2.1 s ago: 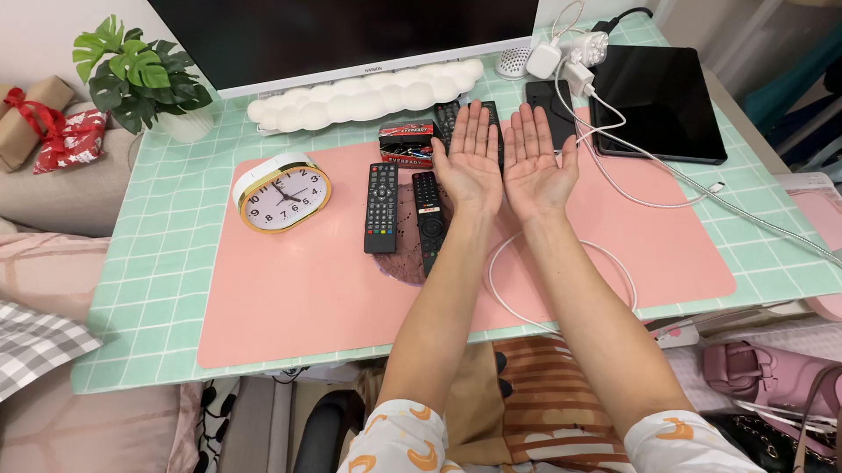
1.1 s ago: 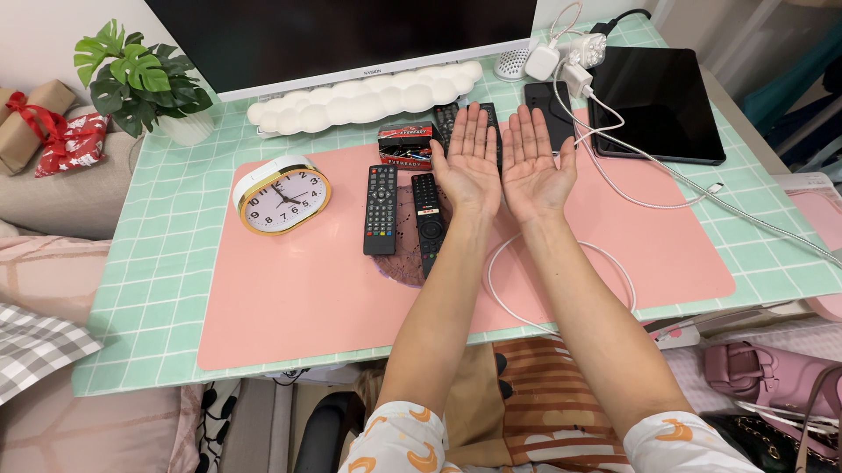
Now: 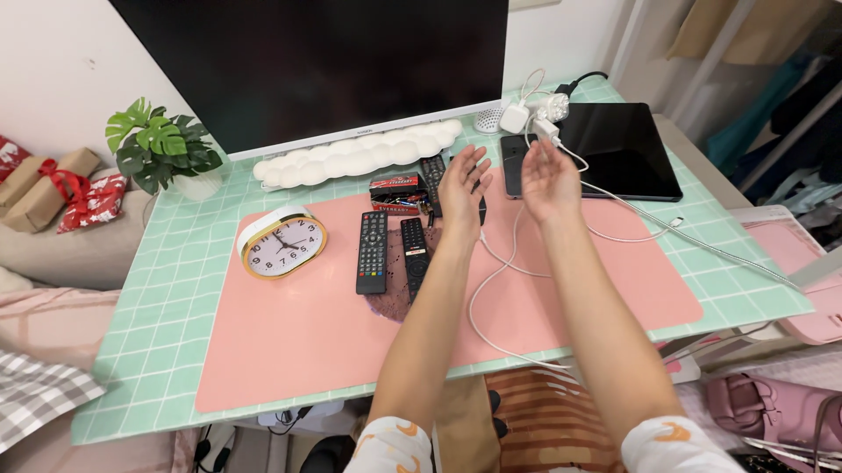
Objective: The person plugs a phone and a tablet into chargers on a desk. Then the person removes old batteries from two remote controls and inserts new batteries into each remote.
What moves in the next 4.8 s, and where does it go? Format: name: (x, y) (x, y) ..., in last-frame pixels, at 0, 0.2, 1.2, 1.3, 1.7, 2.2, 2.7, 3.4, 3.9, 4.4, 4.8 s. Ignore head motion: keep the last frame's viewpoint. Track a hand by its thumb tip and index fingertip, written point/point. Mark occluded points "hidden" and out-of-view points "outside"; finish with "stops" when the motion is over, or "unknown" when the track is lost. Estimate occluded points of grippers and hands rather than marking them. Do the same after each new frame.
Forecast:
small white rectangular charger: (545, 129) (545, 129) (563, 99) (568, 98) (578, 7) outside outside outside outside outside outside
white phone charging cable: (484, 339) (484, 339) (484, 339) (489, 321) (507, 257) (523, 183) (519, 171) (517, 158) (521, 152) (531, 237) (526, 254)
left hand: (459, 156)/(473, 147) (500, 140)/(506, 138) (537, 143)/(508, 137) (537, 140)/(510, 131) (567, 86)/(585, 93) (579, 70)/(588, 64) (565, 60)/(582, 66) (553, 50)/(580, 66) (539, 54)/(564, 71) (527, 134)/(517, 133) (520, 155)/(519, 158)
right hand: (555, 147)/(545, 139) (576, 104)/(570, 100) (560, 120)/(574, 111) (569, 110)/(582, 103) (577, 22)/(584, 17) outside outside outside outside (538, 89)/(539, 87) (528, 172)/(541, 167)

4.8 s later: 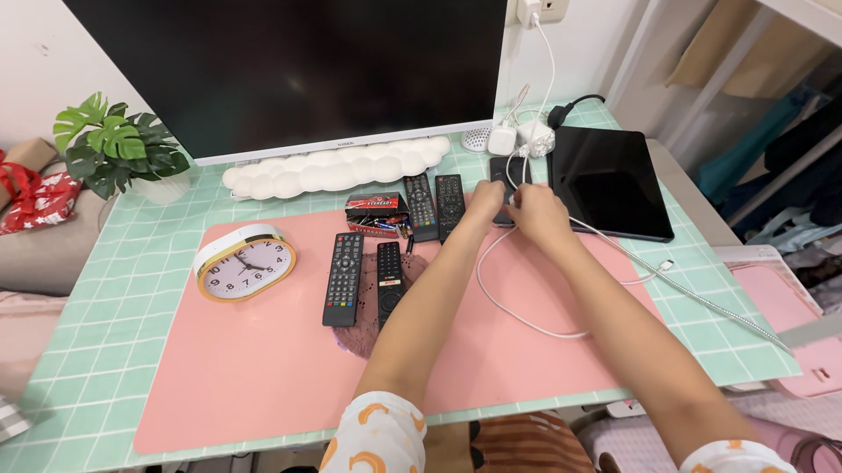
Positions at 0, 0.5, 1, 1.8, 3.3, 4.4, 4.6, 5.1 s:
black smartphone: (509, 184) (510, 190) (502, 182) (446, 125) (469, 124) (492, 175) (495, 181) (497, 187)
white phone charging cable: (500, 305) (505, 302) (499, 297) (484, 298) (485, 300) (502, 311) (505, 313) (514, 308)
left hand: (500, 188)/(499, 190) (492, 187)/(492, 186) (492, 185)/(488, 184) (438, 150)/(445, 137) (457, 150)/(464, 137) (475, 176)/(486, 176) (473, 176)/(486, 180) (475, 177)/(485, 184)
right hand: (506, 210)/(520, 205) (529, 212)/(530, 206) (525, 199)/(532, 203) (502, 185)/(503, 206) (494, 194)/(498, 215) (524, 182)/(511, 190) (523, 188)/(513, 196) (523, 194)/(514, 203)

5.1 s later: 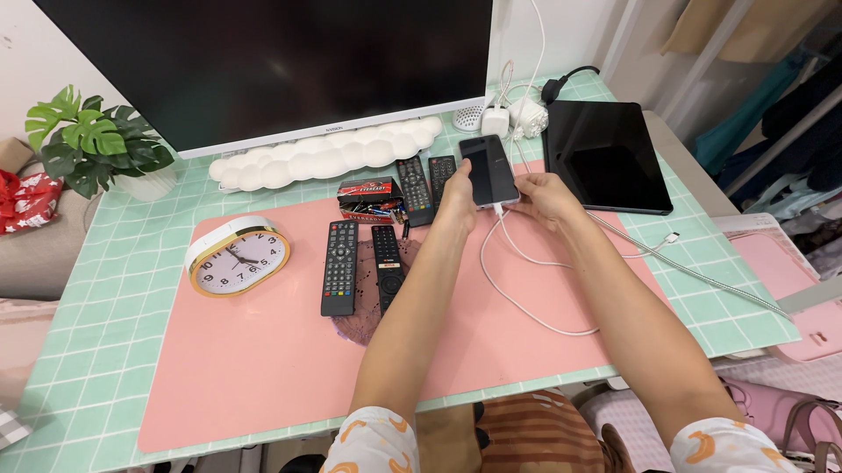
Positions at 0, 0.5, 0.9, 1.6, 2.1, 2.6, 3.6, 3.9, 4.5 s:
white square charger with black adapter: (495, 122) (495, 122) (495, 122) (495, 122) (495, 122) (495, 122) (495, 122) (495, 122) (515, 99)
left hand: (466, 161)/(477, 167) (462, 157)/(470, 170) (460, 155)/(463, 171) (456, 154)/(474, 161) (451, 148)/(459, 158) (481, 112)/(487, 116) (526, 85)/(525, 96) (524, 83)/(519, 95) (516, 84)/(517, 92)
right hand: (516, 177)/(507, 187) (512, 182)/(504, 191) (508, 186)/(504, 187) (517, 193)/(506, 188) (547, 171)/(536, 164) (556, 127)/(559, 115) (528, 119)/(549, 99) (541, 109)/(563, 88) (514, 112)/(514, 79)

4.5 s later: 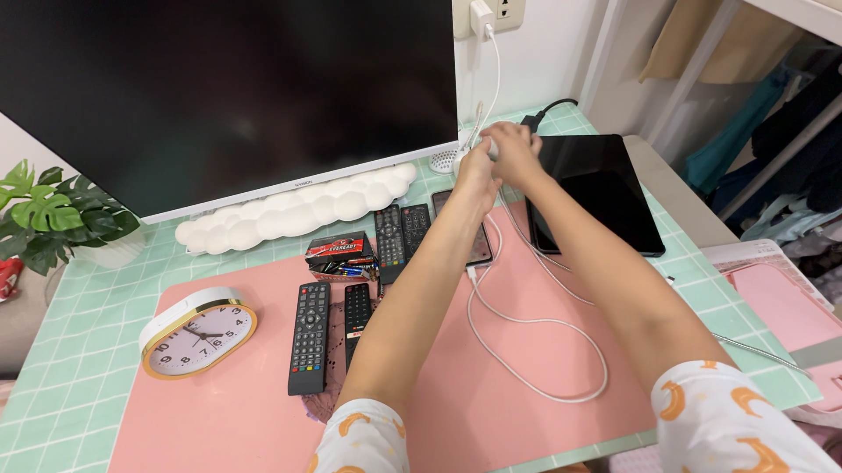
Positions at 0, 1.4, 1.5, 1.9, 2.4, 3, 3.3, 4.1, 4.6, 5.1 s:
white square charger with black adapter: (489, 147) (545, 91) (546, 82) (544, 29) (512, 17) (501, 13) (510, 16) (505, 7) (509, 5) (513, 50)
left hand: (485, 141)/(488, 145) (554, 102)/(520, 75) (556, 93)/(526, 61) (545, 87)/(513, 60) (535, 105)/(515, 88) (530, 102)/(511, 86) (525, 106)/(509, 89) (520, 107)/(506, 92) (524, 113)/(514, 98) (522, 138)/(521, 127)
right hand: (487, 165)/(484, 133) (561, 96)/(561, 73) (570, 80)/(568, 65) (556, 28)/(563, 31) (519, 9)/(532, 18) outside/(528, 15) (522, 4)/(536, 18) (517, 14)/(528, 19) (519, 16)/(534, 25) (556, 79)/(564, 74)

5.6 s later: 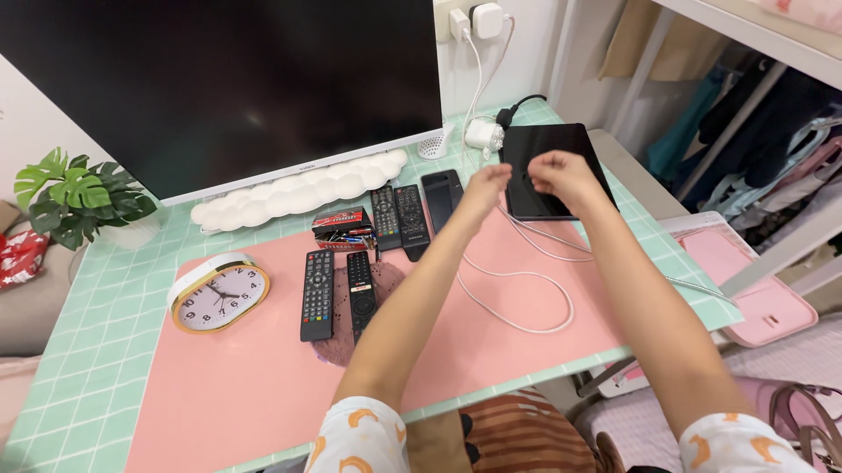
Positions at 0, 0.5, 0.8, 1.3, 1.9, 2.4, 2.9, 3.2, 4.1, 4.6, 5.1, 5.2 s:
white tablet charging cable: (550, 254) (536, 245) (536, 246) (532, 237) (535, 213) (562, 199) (543, 249) (542, 250) (551, 246) (555, 239) (556, 246) (557, 248)
left hand: (507, 177)/(511, 169) (521, 236)/(531, 226) (523, 238)/(530, 230) (506, 226)/(508, 224) (534, 218)/(530, 214) (538, 221)/(535, 221) (511, 188)/(506, 188) (517, 176)/(509, 178) (515, 172)/(504, 179) (528, 177)/(526, 180) stops
right hand: (534, 168)/(533, 167) (533, 240)/(541, 233) (530, 240)/(540, 237) (551, 238)/(547, 241) (543, 218)/(548, 209) (610, 166)/(600, 171) (561, 216)/(564, 226) (556, 218)/(563, 229) (584, 200)/(590, 212) (605, 188)/(604, 202) (587, 194)/(590, 212) (578, 201)/(582, 219)

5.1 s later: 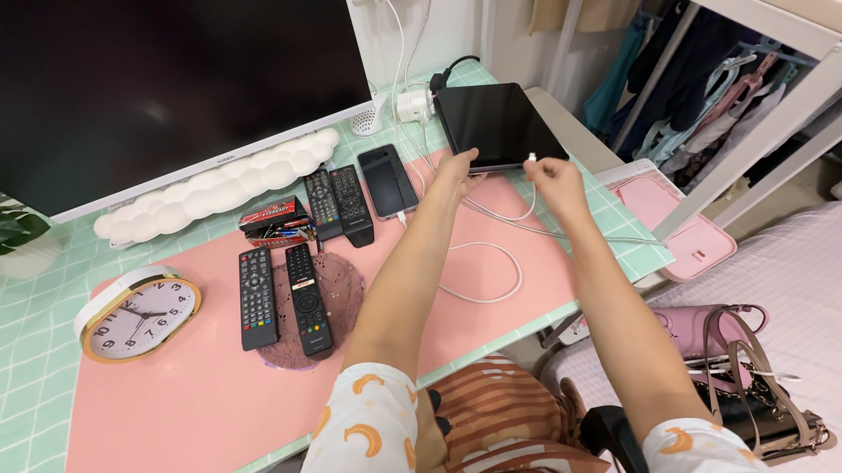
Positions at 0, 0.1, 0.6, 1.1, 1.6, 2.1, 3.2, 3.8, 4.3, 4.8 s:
black tablet: (499, 126) (499, 125) (498, 125) (498, 125) (498, 127) (501, 128) (497, 131) (492, 133) (490, 137) (489, 157)
white tablet charging cable: (507, 218) (507, 220) (506, 220) (506, 218) (506, 218) (508, 220) (505, 219) (503, 221) (500, 218) (471, 224)
left hand: (475, 150)/(475, 149) (471, 149)/(473, 149) (469, 149)/(474, 151) (470, 150)/(475, 152) (471, 150)/(476, 153) (475, 155)/(478, 161) (461, 165)/(468, 163) (465, 165)/(463, 167) (459, 169)/(453, 172) (387, 182)/(395, 169)
right hand: (529, 163)/(534, 182) (522, 171)/(527, 190) (512, 174)/(519, 192) (514, 167)/(524, 189) (516, 165)/(523, 187) (518, 166)/(521, 189) (517, 177)/(517, 191) (512, 180)/(514, 194) (512, 183)/(519, 194) (479, 185)/(488, 197)

